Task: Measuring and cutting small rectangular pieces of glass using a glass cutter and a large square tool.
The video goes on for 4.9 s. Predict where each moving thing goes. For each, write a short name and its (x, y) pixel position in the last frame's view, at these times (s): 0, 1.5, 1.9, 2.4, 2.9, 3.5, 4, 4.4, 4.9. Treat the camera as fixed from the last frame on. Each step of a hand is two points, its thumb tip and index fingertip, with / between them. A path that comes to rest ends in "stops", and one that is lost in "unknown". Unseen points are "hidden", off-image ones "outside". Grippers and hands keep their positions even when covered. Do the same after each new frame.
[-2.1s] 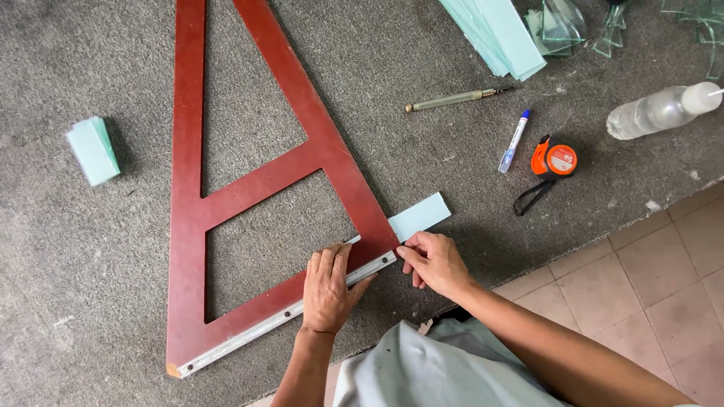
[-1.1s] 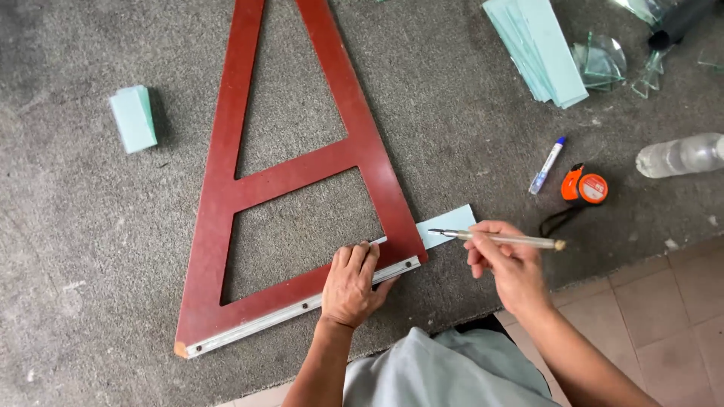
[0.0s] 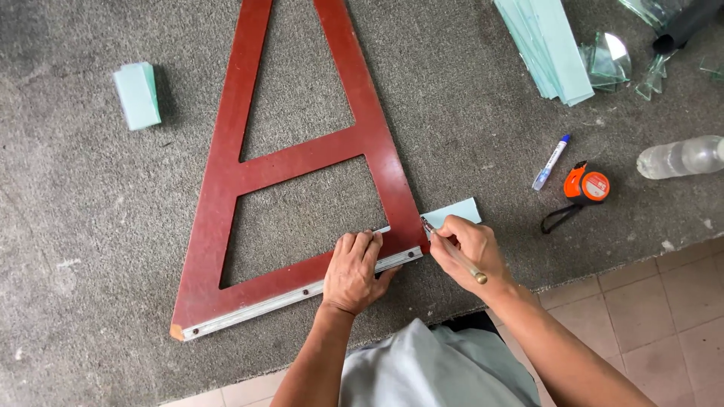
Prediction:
large red triangular square: (300, 159) (252, 198) stops
pen-shaped glass cutter: (455, 250) (510, 150) stops
white and blue marker: (551, 162) (551, 162) (551, 162) (551, 162) (519, 179) hidden hidden hidden (531, 219)
orange tape measure: (588, 185) (588, 185) (588, 185) (588, 185) hidden hidden hidden hidden (371, 265)
pale blue glass strip: (431, 220) (412, 246) (420, 281) (420, 277) (420, 223) (459, 236) (456, 227) (454, 219) (451, 210)
left hand: (396, 270)/(380, 235) (404, 276)/(384, 221) (402, 293)/(383, 273) (401, 289)/(382, 270) (394, 248)/(391, 232) (361, 302)/(331, 282) unknown
right hand: (433, 234)/(445, 246) (433, 260)/(428, 231) (434, 283)/(431, 259) (435, 295)/(425, 245) (523, 174)/(517, 159) (436, 224)/(422, 222) unknown

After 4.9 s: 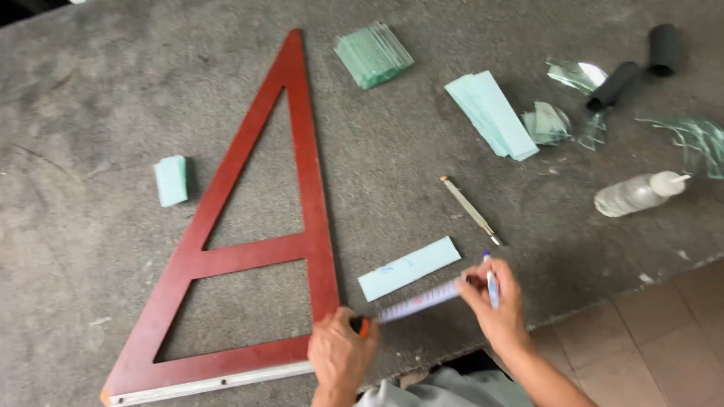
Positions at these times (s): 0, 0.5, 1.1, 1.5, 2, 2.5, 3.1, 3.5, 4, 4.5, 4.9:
large red triangular square: (251, 256) (251, 256) (251, 256) (251, 256) (251, 256) (251, 256) (251, 256) (263, 266) (314, 249) (316, 237) (314, 228)
pen-shaped glass cutter: (471, 210) (471, 210) (471, 210) (471, 210) (471, 210) (471, 210) (471, 210) (471, 210) (472, 206) (460, 277) (447, 285)
white and blue marker: (492, 280) (479, 256) (481, 286) (456, 298) (450, 298) (458, 300) (507, 295) (556, 220) (510, 207) stops
orange tape measure: (361, 327) (360, 310) (365, 309) (365, 309) (365, 309) (365, 309) (478, 287) (547, 226) (554, 225) stops
left hand: (371, 323)/(354, 326) (367, 307)/(350, 308) (368, 308)/(351, 304) (373, 309)/(353, 304) (373, 308)/(354, 306) (374, 311)/(355, 307) (455, 296)/(447, 297) (295, 401)/(270, 346) (367, 359)/(341, 328) (370, 349)/(338, 314) (377, 337)/(346, 292)
right hand: (459, 289)/(473, 279) (458, 263)/(471, 250) (460, 280)/(456, 265) (430, 297)/(429, 293) (426, 298)/(424, 293) (434, 297)/(429, 293) (474, 310)/(492, 271) (545, 244)/(554, 205) (477, 225)/(475, 212) (445, 308)/(444, 313) (423, 309)/(421, 314)

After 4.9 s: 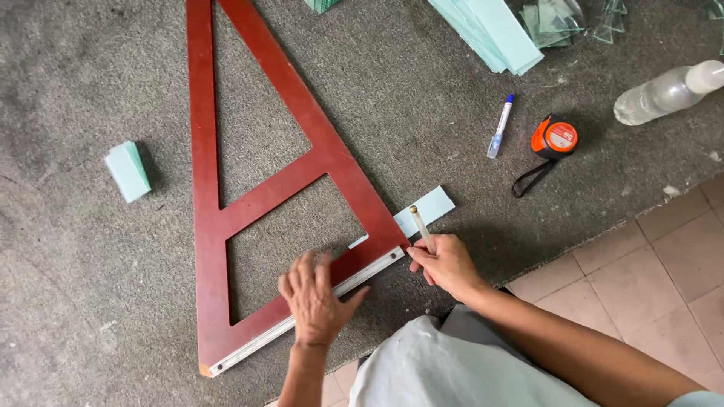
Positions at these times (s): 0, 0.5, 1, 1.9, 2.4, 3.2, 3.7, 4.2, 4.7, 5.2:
large red triangular square: (273, 192) (265, 192) (267, 193) (277, 187) (270, 191) (260, 197) (264, 191) (270, 200) (241, 248) (238, 243)
pen-shaped glass cutter: (427, 237) (423, 238) (422, 237) hidden hidden (423, 260) (412, 256) (449, 206) (427, 144) (427, 144)
pale blue glass strip: (405, 222) (405, 222) (405, 222) (405, 222) (405, 222) (405, 222) (405, 222) (405, 222) (396, 246) (415, 257)
left hand: (369, 289)/(328, 251) (390, 269)/(357, 243) (388, 268)/(356, 245) (378, 273)/(365, 258) unknown
right hand: (412, 255)/(411, 259) (404, 250)/(403, 257) (404, 253)/(403, 259) (365, 266)/(368, 264) (362, 222)/(364, 215) (403, 248)/(405, 247) (392, 243)/(402, 252) (449, 198)/(448, 203) (428, 245)/(407, 220) (445, 265)/(428, 242)

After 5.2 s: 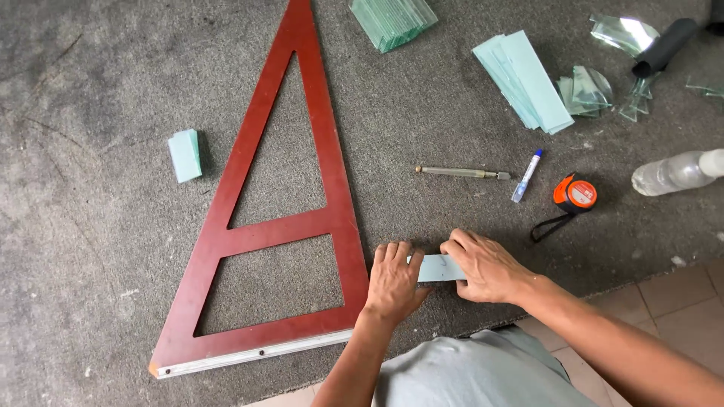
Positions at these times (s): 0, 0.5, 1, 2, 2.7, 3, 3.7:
pale blue glass strip: (437, 268) (439, 292) (424, 275) (408, 257) (397, 268) (370, 254) (163, 122)
left hand: (428, 294)/(416, 254) (424, 307)/(411, 288) (425, 300)/(416, 280) (390, 249)/(420, 246) (400, 276)/(393, 251) (380, 262)/(385, 257) (195, 153)/(168, 158)
right hand: (462, 281)/(450, 257) (453, 290)/(460, 281) (444, 299)/(422, 257) (414, 296)/(409, 248) (405, 319)/(402, 224) (386, 305)/(377, 210) (431, 259)/(435, 229)

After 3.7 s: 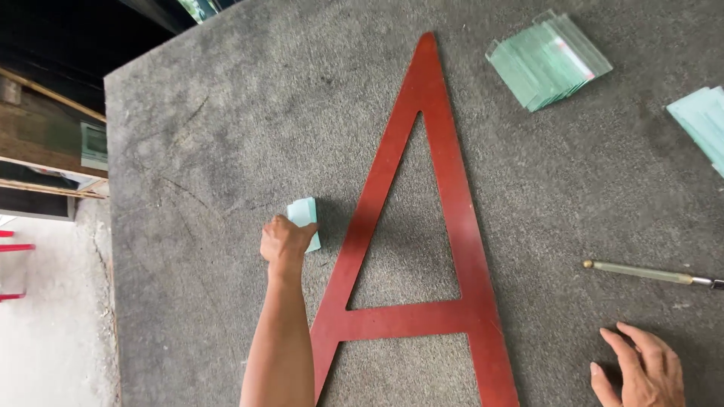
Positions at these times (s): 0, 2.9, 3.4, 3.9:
pale blue glass strip: (303, 222) hidden (395, 246) (395, 246)
pale blue glass strip: (713, 122) (713, 122) (681, 110) (666, 126)
right hand: (595, 369)/(603, 333) outside outside outside

